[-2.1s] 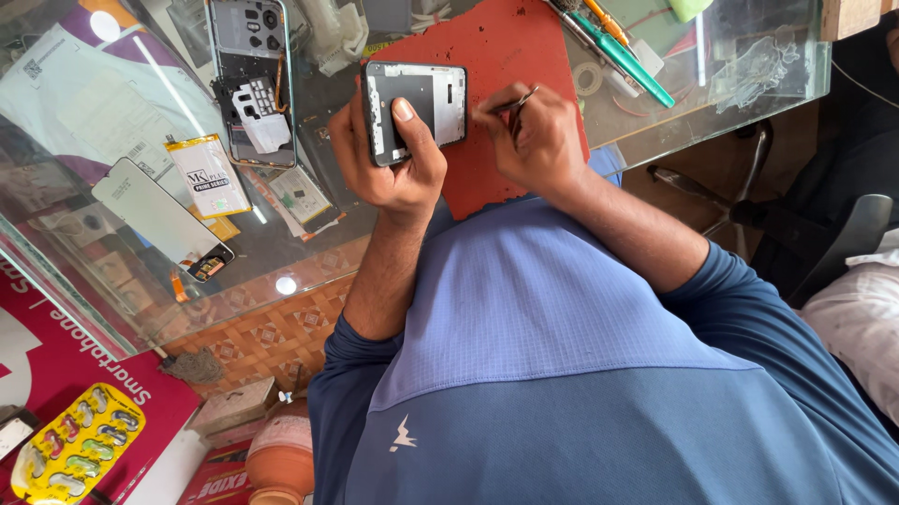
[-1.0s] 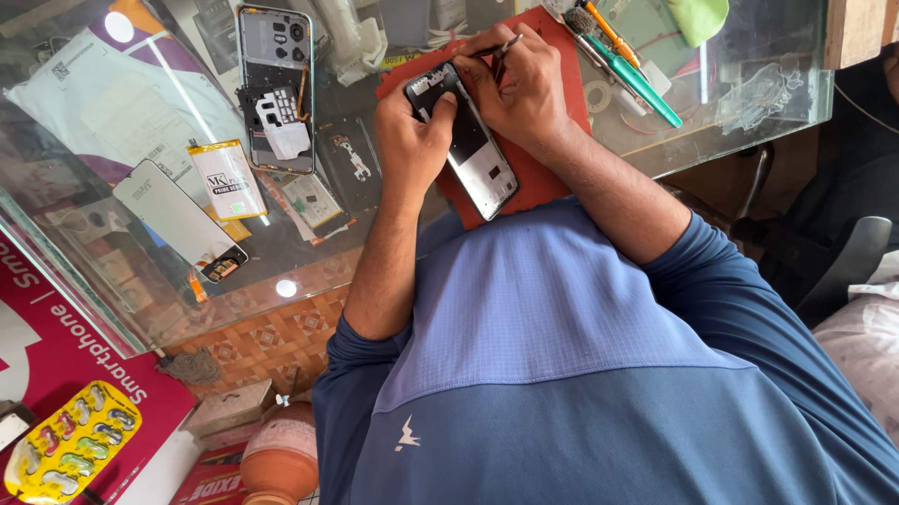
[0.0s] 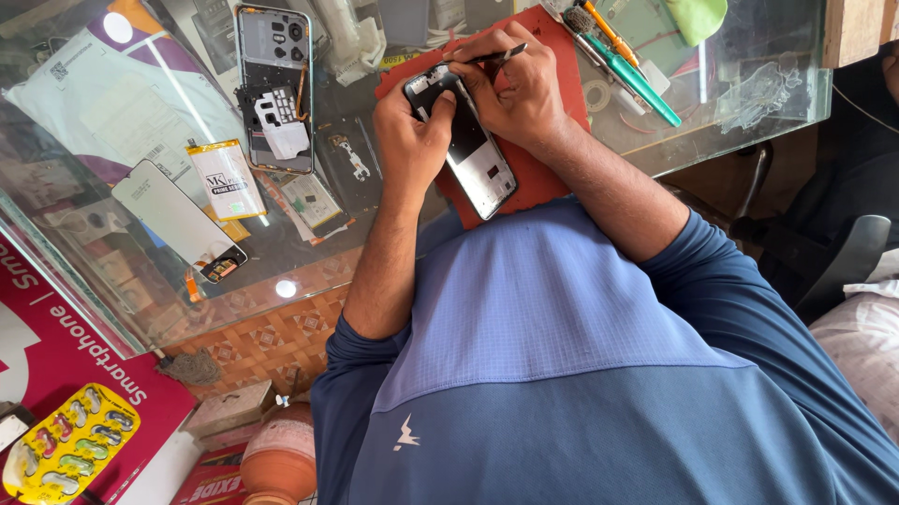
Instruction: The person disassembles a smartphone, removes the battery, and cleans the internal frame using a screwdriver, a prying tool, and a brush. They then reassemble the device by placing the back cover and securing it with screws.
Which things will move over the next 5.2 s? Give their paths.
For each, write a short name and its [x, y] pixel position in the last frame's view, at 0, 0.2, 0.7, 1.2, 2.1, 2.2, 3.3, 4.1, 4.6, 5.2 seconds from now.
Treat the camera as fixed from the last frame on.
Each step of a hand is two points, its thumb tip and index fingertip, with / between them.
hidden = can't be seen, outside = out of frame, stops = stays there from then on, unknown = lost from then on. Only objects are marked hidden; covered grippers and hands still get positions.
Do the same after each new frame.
smartphone inner frame: [459, 142] [460, 139] [429, 111] [441, 138] [454, 147] [454, 147] [455, 145] [456, 142] stops
black metal tweezers: [496, 56] [494, 49] [531, 147] [576, 117] [679, 48] stops
green toothbrush: [631, 76] [631, 76] [631, 76] [607, 64] [560, 75] [522, 103] [524, 153] [536, 170] [576, 122] [535, 165]
left hand: [446, 92]/[445, 82] [446, 92]/[445, 82] [403, 83]/[392, 59] [424, 98]/[413, 71] [436, 99]/[430, 80] [435, 100]/[431, 82] [435, 95]/[431, 79] [437, 90]/[431, 72] stops
right hand: [458, 63]/[462, 59] [466, 55]/[471, 53] [512, 144]/[514, 144] [615, 76]/[616, 54] [577, 105]/[552, 75] [544, 119]/[511, 81] [536, 178]/[499, 126] [550, 200]/[513, 147] [590, 161]/[557, 104] [552, 196]/[515, 145]

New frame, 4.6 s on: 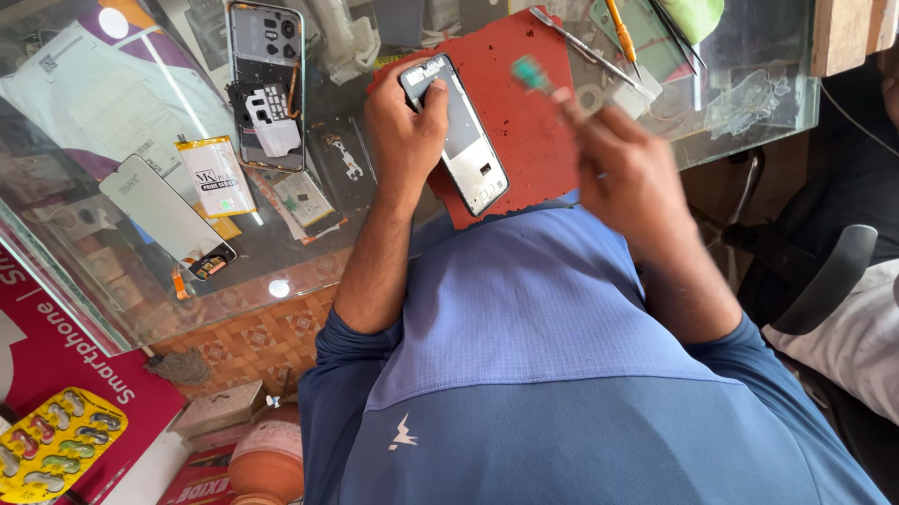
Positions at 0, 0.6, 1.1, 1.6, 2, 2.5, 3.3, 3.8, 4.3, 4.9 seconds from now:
smartphone inner frame: [454, 133] [452, 128] [453, 130] [453, 123] [455, 124] [454, 126] [452, 126] [452, 130] [457, 129] [434, 102]
green toothbrush: [579, 111] [536, 155] [498, 90] [540, 156] [531, 150] [501, 91] [488, 93] [490, 92] [502, 86] [585, 151]
left hand: [437, 81]/[430, 59] [434, 75]/[429, 56] [436, 74]/[432, 52] [436, 73]/[430, 52] [437, 71]/[433, 49] [438, 70]/[433, 50] [438, 73]/[434, 57] [439, 73]/[434, 53] [439, 72]/[434, 52] [401, 57]/[389, 35]
right hand: [590, 153]/[560, 93] [551, 188]/[515, 135] [508, 126]/[471, 69] [553, 186]/[514, 130] [536, 181]/[507, 121] [517, 137]/[484, 73] [510, 130]/[471, 70] [505, 124]/[471, 71] [524, 131]/[489, 70] [595, 185]/[567, 134]

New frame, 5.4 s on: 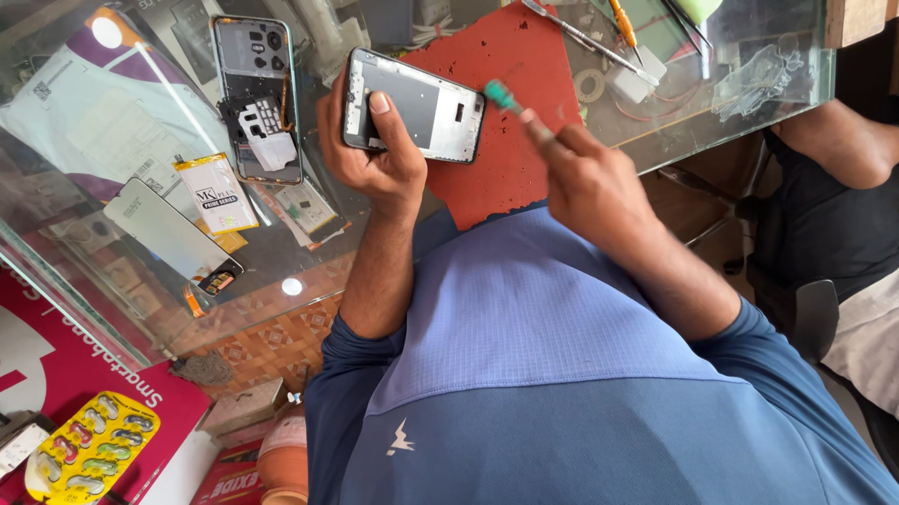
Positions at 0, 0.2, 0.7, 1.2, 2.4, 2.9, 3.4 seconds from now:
smartphone inner frame: [414, 107] [413, 106] [413, 112] [438, 133] [438, 135] [413, 105] [415, 98]
green toothbrush: [548, 133] [541, 184] [536, 142] [513, 95] [541, 173] [536, 163] [530, 218]
left hand: [376, 95]/[353, 62] [375, 96]/[352, 66] [379, 102]/[352, 70] [416, 84]/[409, 60] [413, 84]/[408, 62] [376, 93]/[353, 60] [377, 82]/[358, 55]
right hand: [556, 165]/[525, 112] [563, 206]/[514, 167] [543, 169]/[509, 113] [526, 125]/[486, 74] [559, 201]/[512, 159] [546, 193]/[512, 145] [556, 226]/[509, 187]

